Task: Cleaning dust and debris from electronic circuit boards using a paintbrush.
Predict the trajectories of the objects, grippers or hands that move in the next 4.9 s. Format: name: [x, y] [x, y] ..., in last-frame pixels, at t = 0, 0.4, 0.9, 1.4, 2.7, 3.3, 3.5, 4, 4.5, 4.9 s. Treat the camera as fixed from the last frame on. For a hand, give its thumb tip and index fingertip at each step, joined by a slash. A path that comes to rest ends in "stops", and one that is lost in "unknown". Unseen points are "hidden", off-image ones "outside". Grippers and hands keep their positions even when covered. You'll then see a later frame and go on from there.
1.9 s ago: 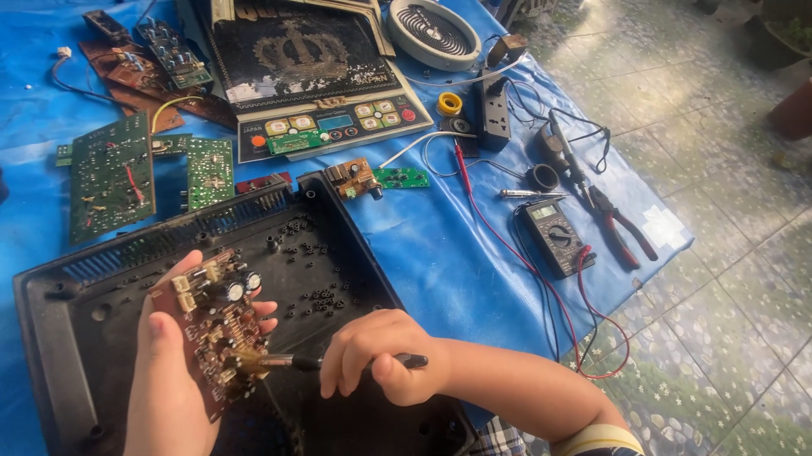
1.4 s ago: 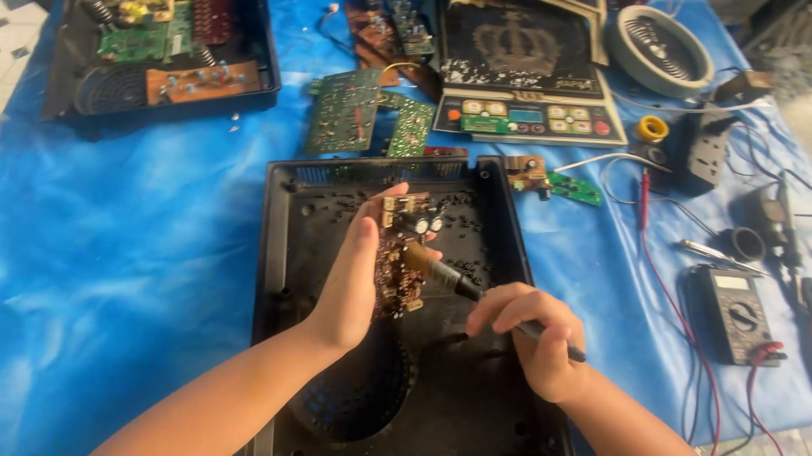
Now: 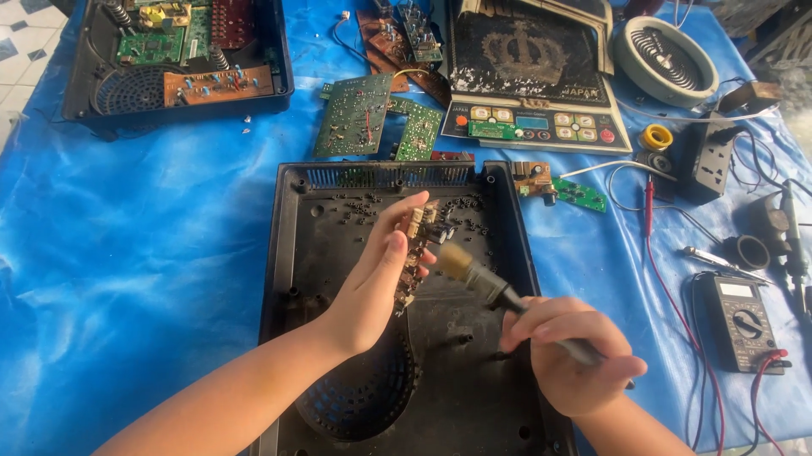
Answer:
brown and green circuit board with two large capacitors: [416, 257] [428, 253] [440, 246] [430, 246] [427, 279] [419, 270] [418, 265] [406, 259] [424, 298] [450, 302]
black-handled paintbrush: [523, 305] [541, 268] [538, 266] [526, 264] [490, 312] [481, 317] [502, 318] [520, 307] [492, 338] [498, 364]
left hand: [400, 235]/[428, 201] [414, 251]/[443, 215] [416, 276]/[422, 205] [408, 265]/[425, 206] [393, 237]/[419, 190] [378, 225]/[413, 182] [383, 223]/[410, 179] [395, 219]/[419, 205] [408, 256]/[433, 263] [428, 267]/[459, 257]
right hand: [637, 358]/[539, 341] [594, 300]/[553, 309] [637, 284]/[583, 279] [633, 264]/[586, 253] [529, 377]/[500, 356] [504, 403]/[486, 364] [545, 385]/[507, 362] [600, 312]/[544, 326] [448, 371]/[465, 328] [447, 351]/[480, 350]

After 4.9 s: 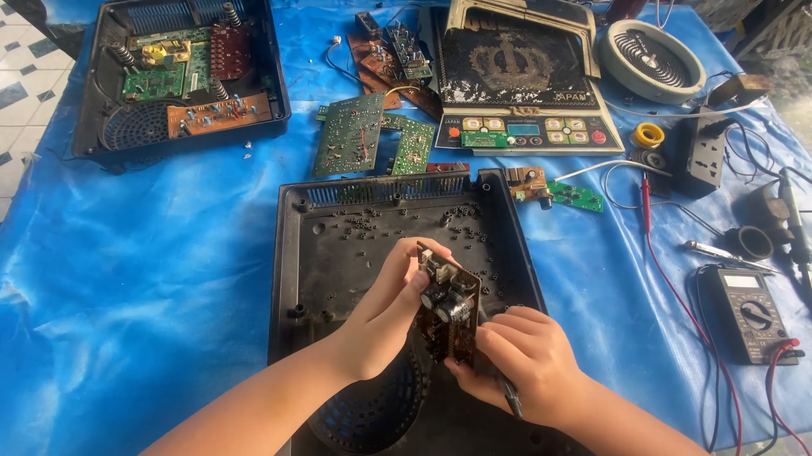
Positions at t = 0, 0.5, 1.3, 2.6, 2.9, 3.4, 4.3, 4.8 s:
brown and green circuit board with two large capacitors: [448, 308] [434, 295] [408, 272] [408, 278] [405, 277] [407, 282] [404, 274] [406, 283]
black-handled paintbrush: [500, 367] [496, 332] [478, 312] [488, 306] [487, 317] [490, 310] [470, 326] [479, 311]
left hand: [422, 275]/[453, 264] [460, 325]/[440, 222] [380, 238]/[410, 203] [374, 239]/[415, 216] [369, 238]/[412, 214] [374, 243]/[415, 217] [368, 240]/[411, 217] [376, 246]/[413, 220]
right hand: [449, 357]/[482, 354] [453, 346]/[472, 336] [487, 351]/[471, 330] [514, 361]/[481, 334] [524, 373]/[489, 343] [519, 367]/[484, 341] [492, 368]/[463, 351] [496, 351]/[467, 338]

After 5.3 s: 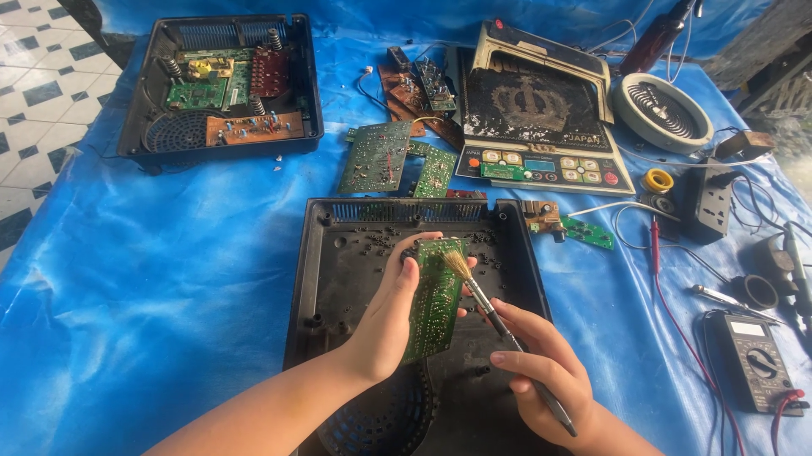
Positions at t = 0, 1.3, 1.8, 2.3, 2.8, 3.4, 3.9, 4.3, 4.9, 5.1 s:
brown and green circuit board with two large capacitors: [434, 299] [431, 295] [423, 285] [437, 298] [433, 292] [435, 295] [434, 295] [433, 297] [436, 299] [441, 302]
black-handled paintbrush: [505, 334] [503, 328] [508, 368] [513, 339] [506, 371] [493, 363] [499, 360] [506, 340] [517, 353] [520, 374]
left hand: [411, 260]/[443, 241] [405, 254]/[439, 237] [393, 243]/[443, 234] [425, 259]/[450, 238] [416, 251]/[443, 232] [418, 249]/[449, 234] [411, 250]/[445, 235] [411, 250]/[445, 234] [418, 255]/[452, 238] [424, 258]/[458, 241]
right hand: [522, 379]/[491, 359] [516, 369]/[489, 347] [538, 387]/[508, 378] [538, 375]/[512, 365] [535, 407]/[507, 395] [518, 407]/[502, 378] [518, 405]/[497, 386] [534, 397]/[498, 361] [557, 413]/[520, 386] [565, 421]/[517, 385]

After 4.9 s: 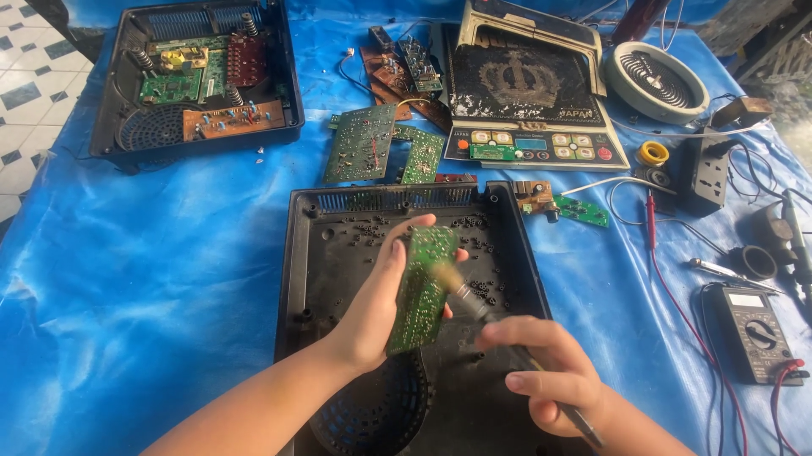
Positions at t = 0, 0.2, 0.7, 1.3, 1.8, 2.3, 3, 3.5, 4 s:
brown and green circuit board with two large capacitors: [422, 289] [428, 292] [430, 297] [417, 283] [413, 279] [420, 289] [424, 289] [440, 287] [441, 282]
black-handled paintbrush: [505, 342] [508, 364] [527, 332] [496, 370] [516, 358] [521, 336] [489, 352] [486, 337] [511, 362]
left hand: [401, 244]/[438, 225] [407, 247]/[444, 228] [411, 249]/[448, 232] [389, 237]/[424, 217] [382, 235]/[418, 214] [394, 242]/[432, 223] [421, 260]/[419, 214] [428, 260]/[433, 222] [410, 244]/[426, 227]
right hand: [547, 402]/[509, 376] [555, 411]/[506, 375] [561, 399]/[521, 372] [540, 401]/[498, 392] [560, 383]/[515, 380] [571, 373]/[516, 371] [463, 386]/[464, 369] [459, 355]/[444, 335] [476, 348]/[469, 330]

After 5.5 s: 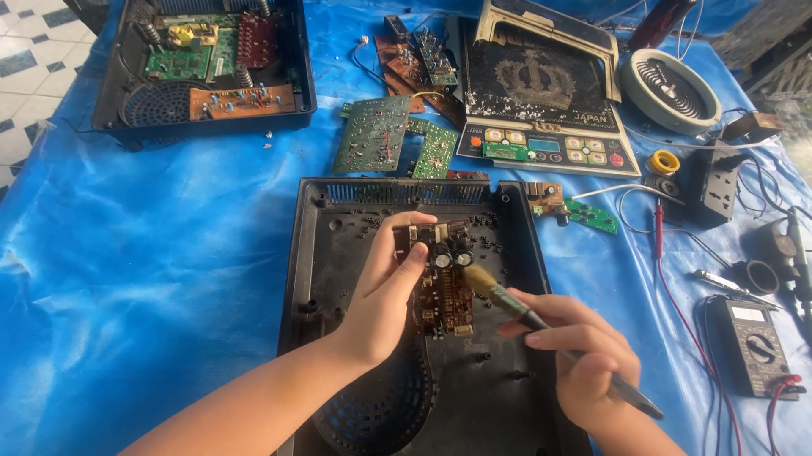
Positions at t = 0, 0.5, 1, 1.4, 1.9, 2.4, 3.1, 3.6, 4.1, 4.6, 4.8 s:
brown and green circuit board with two large capacitors: [439, 280] [432, 269] [437, 263] [443, 280] [428, 279] [417, 273] [415, 268] [405, 264] [403, 266] [414, 260] [414, 259]
black-handled paintbrush: [546, 329] [560, 358] [535, 334] [515, 328] [515, 355] [497, 352] [506, 365] [483, 366] [502, 376] [500, 354] [515, 345]
left hand: [420, 246]/[432, 224] [412, 236]/[424, 214] [417, 239]/[426, 202] [424, 243]/[440, 199] [398, 231]/[429, 201] [382, 231]/[423, 209] [378, 232]/[413, 207] [363, 237]/[399, 211] [367, 235]/[397, 206] [405, 262]/[429, 221] [412, 265]/[433, 229]
right hand: [601, 358]/[530, 357] [584, 329]/[544, 368] [562, 349]/[516, 349] [540, 363]/[500, 348] [539, 365]/[505, 360] [514, 375]/[488, 370] [518, 381]/[492, 377] [496, 392]/[472, 383] [506, 405]/[490, 393] [517, 378]/[490, 369] [535, 377]/[512, 355]

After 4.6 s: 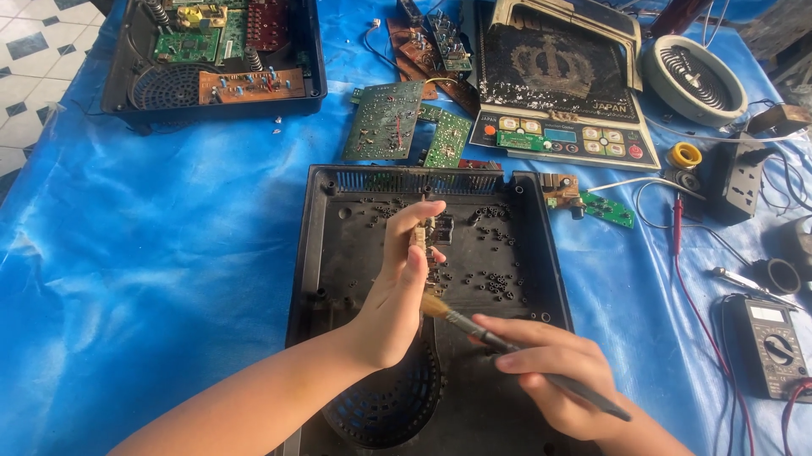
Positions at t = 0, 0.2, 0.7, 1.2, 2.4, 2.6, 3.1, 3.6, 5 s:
brown and green circuit board with two large capacitors: [426, 251] [427, 250] [437, 264] [436, 266] [452, 286] [451, 288] [445, 293] [443, 290] [481, 283]
black-handled paintbrush: [513, 350] [528, 340] [529, 331] [510, 345] [530, 339] [548, 333] [511, 331] [505, 336] [599, 311]
left hand: [417, 253]/[442, 212] [424, 256]/[446, 220] [414, 250]/[452, 219] [407, 244]/[450, 217] [428, 262]/[470, 233] [421, 253]/[467, 232] [405, 233]/[456, 223] [402, 228]/[452, 220] [497, 330]/[489, 237]
right hand: [530, 374]/[501, 364] [549, 374]/[524, 351] [547, 357]/[522, 343] [530, 357]/[503, 349] [548, 368]/[520, 355] [562, 375]/[534, 354] [519, 354]/[501, 347] [509, 354]/[493, 348] [645, 317]/[601, 316]

